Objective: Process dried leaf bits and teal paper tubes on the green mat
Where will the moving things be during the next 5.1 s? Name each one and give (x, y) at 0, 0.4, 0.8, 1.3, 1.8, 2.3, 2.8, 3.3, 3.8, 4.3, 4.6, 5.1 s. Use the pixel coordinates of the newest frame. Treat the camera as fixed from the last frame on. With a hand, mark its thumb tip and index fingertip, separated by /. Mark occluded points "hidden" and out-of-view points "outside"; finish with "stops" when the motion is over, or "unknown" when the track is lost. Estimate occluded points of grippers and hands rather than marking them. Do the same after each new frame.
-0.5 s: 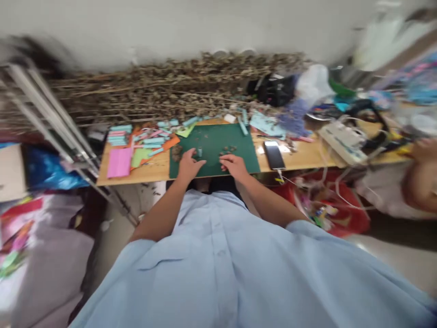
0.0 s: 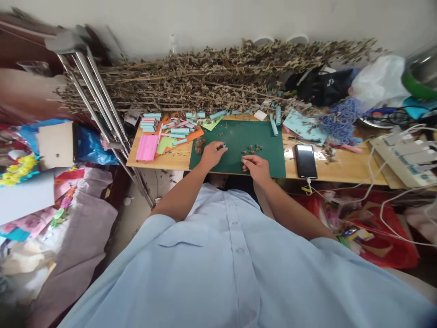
small teal paper tube: (223, 147) (217, 151) (212, 155) (228, 157) stops
left hand: (226, 149)/(225, 145) (222, 154)/(220, 156) (218, 158)/(217, 158) (233, 160)/(232, 158) (234, 160)/(235, 159) (235, 160)/(237, 159) (235, 160)/(236, 161) stops
right hand: (242, 160)/(242, 159) (235, 164)/(235, 162) (220, 144)/(222, 144) (237, 151)/(237, 149) (234, 156)/(235, 153) (235, 157)/(233, 158) (237, 157)/(233, 159) (236, 156)/(234, 158) (235, 158)/(235, 160) (236, 156)/(232, 150) (236, 158)/(233, 155) (233, 156)/(231, 156)

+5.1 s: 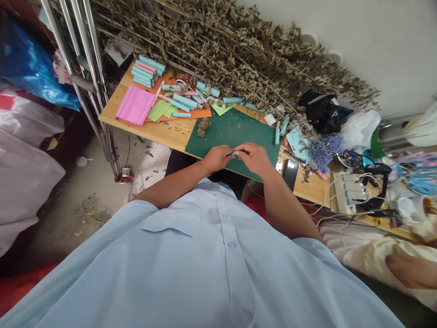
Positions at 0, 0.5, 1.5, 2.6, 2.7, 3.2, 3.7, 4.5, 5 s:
right hand: (237, 152)/(233, 151) (237, 155)/(231, 154) (238, 152)/(239, 151) (252, 154)/(249, 153) (253, 154)/(249, 154) (239, 154)/(237, 153) stops

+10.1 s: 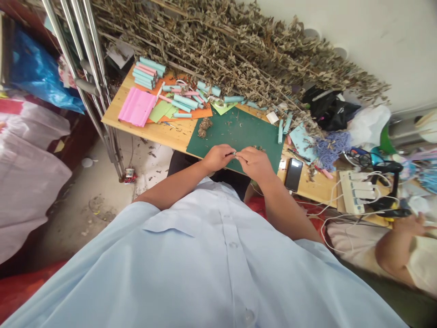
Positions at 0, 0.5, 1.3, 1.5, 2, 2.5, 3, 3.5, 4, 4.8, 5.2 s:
right hand: (238, 157)/(233, 157) (241, 156)/(241, 156) (239, 162)/(234, 158) (237, 163)/(236, 155) (240, 161)/(239, 153) (240, 163)/(237, 154) (238, 164)/(234, 162) (238, 164)/(236, 160) (239, 163)/(234, 162) (244, 154)/(244, 149) (239, 152)/(235, 149)

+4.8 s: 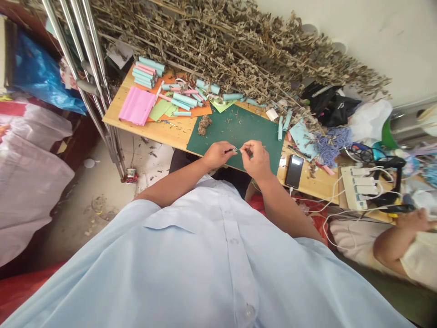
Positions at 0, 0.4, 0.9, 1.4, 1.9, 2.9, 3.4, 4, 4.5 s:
right hand: (244, 150)/(244, 146) (239, 149)/(235, 146) (238, 155)/(234, 153) (241, 153)/(235, 151) (242, 150)/(237, 149) (260, 149)/(260, 147) (249, 150)/(243, 146) (241, 146)/(241, 142) (237, 148)/(238, 146)

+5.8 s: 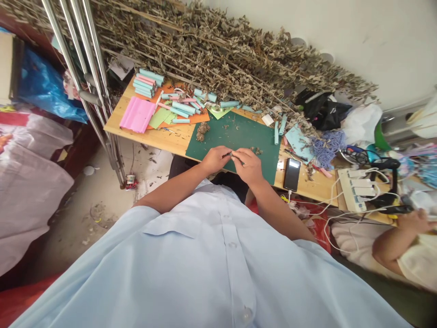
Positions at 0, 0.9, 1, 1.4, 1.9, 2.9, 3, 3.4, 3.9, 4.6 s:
right hand: (234, 157)/(229, 154) (235, 154)/(234, 157) (235, 154)/(234, 156) (234, 154)/(234, 154) (237, 154)/(237, 146) (235, 158)/(230, 158) (235, 157)/(231, 157) (239, 155)/(235, 151) (235, 160)/(229, 158) (237, 156)/(235, 153)

